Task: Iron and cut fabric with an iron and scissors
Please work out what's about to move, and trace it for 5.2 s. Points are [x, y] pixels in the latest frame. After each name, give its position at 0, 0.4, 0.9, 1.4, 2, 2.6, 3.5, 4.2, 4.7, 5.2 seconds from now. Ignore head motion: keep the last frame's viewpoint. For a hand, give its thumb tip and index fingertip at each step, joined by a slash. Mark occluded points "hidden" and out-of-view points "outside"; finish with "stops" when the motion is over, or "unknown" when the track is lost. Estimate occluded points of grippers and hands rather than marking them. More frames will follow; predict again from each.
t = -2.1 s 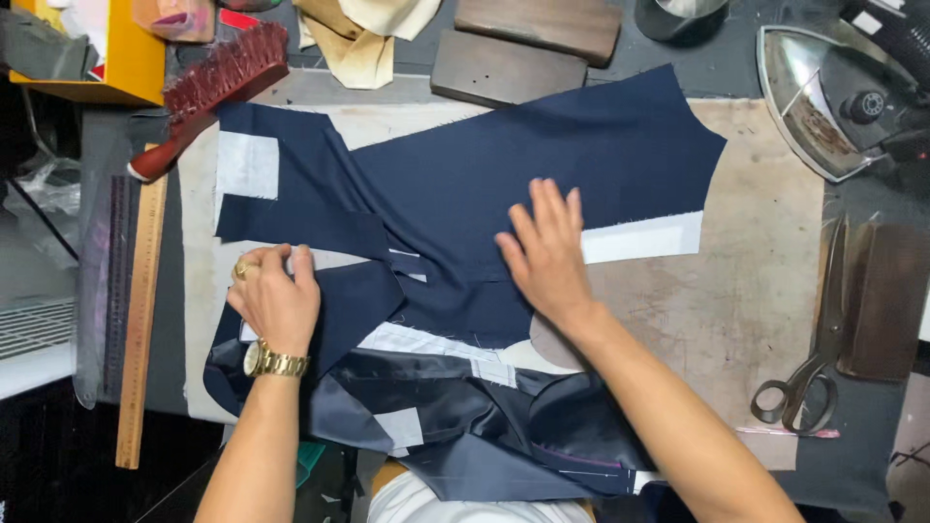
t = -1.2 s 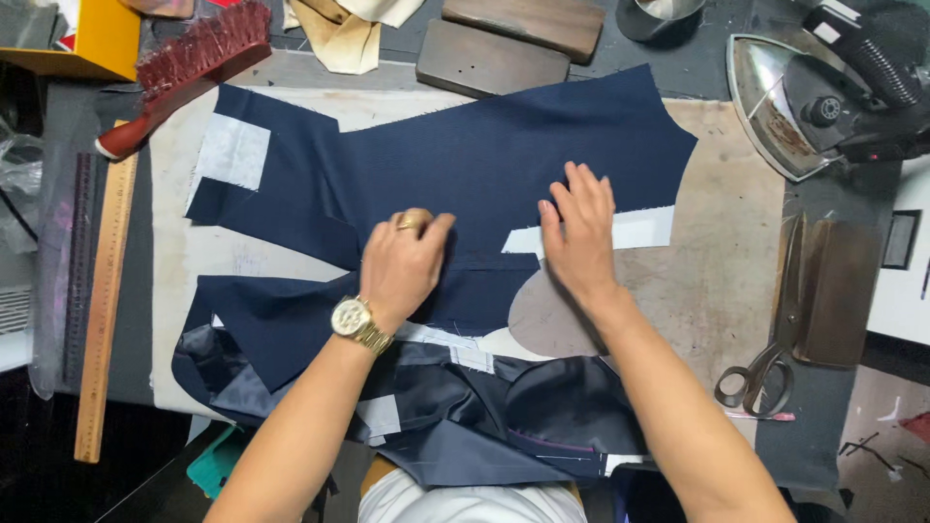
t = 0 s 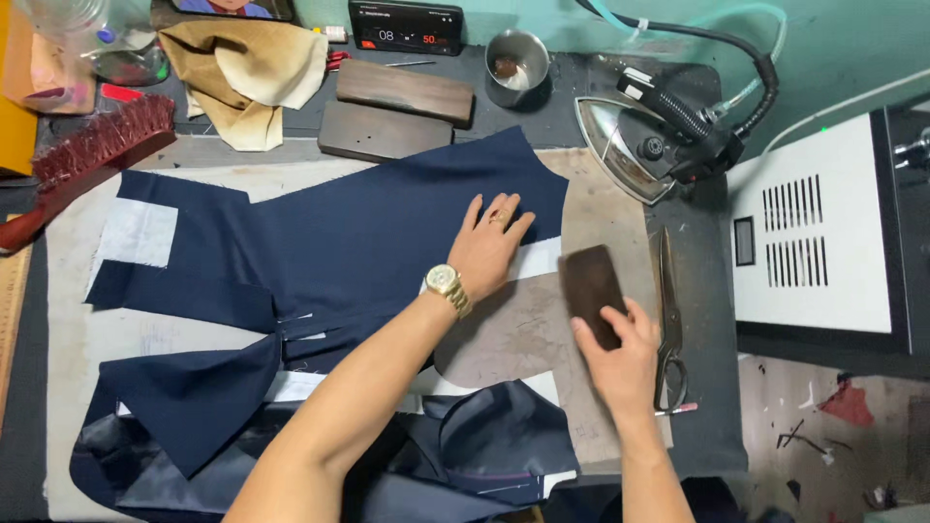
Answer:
dark brown pressing block: [594, 295] [529, 289] [436, 199] [232, 335] [377, 295] [329, 206] [320, 201] stops
steam iron: [651, 144] [651, 144] [656, 152] [650, 195] [534, 289] [423, 306] [421, 298] stops
left hand: [499, 255]/[530, 224] [504, 344]/[508, 282] [417, 249]/[425, 205] [246, 381]/[207, 349] [362, 314]/[382, 274] [329, 238]/[339, 202] [322, 223]/[332, 196] [327, 231]/[331, 195] stops
right hand: [582, 322]/[607, 309] [590, 285]/[601, 244] [707, 154]/[694, 126] [642, 145]/[664, 165] [509, 260]/[524, 266] [376, 296]/[423, 296] [375, 286]/[426, 286] stops

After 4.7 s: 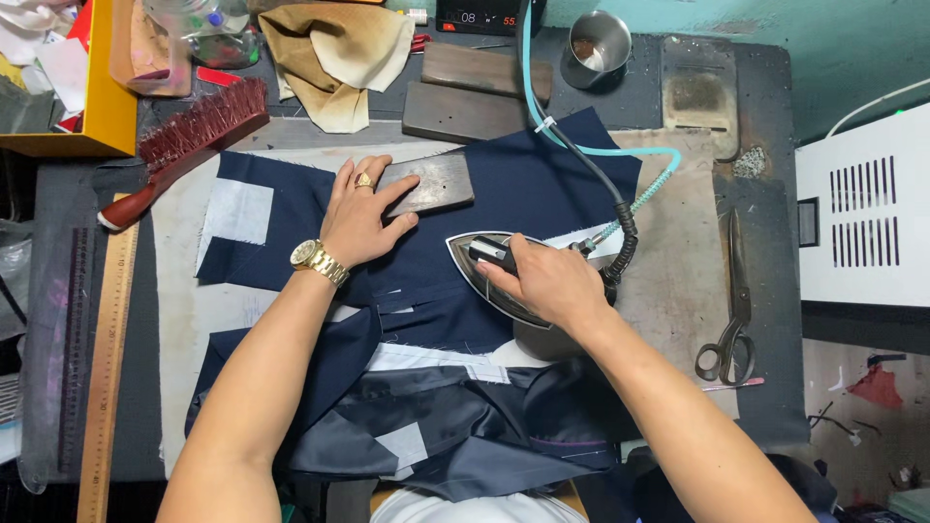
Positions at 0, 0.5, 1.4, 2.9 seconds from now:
dark brown pressing block: [424, 183] [424, 182] [455, 277] [501, 279]
steam iron: [511, 278] [512, 277] [586, 293] [725, 100]
large tailor's scissors: [735, 320] [735, 320] [735, 320] [761, 320]
left hand: [417, 217]/[418, 178] [418, 218]/[419, 177] [458, 304]/[471, 267] [511, 300]/[514, 282]
right hand: [482, 264]/[522, 266] [483, 264]/[522, 264] [569, 288]/[605, 284] [761, 223]/[781, 216]

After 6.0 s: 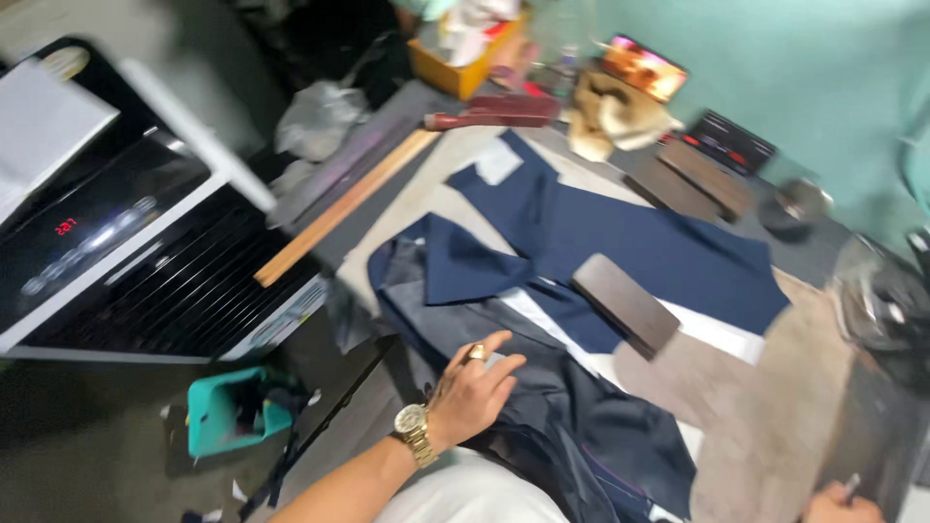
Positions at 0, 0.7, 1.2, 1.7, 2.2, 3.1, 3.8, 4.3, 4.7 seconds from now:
left hand: [512, 380]/[525, 362] [531, 369]/[545, 353] [467, 240]/[477, 228] [408, 201]/[412, 206] stops

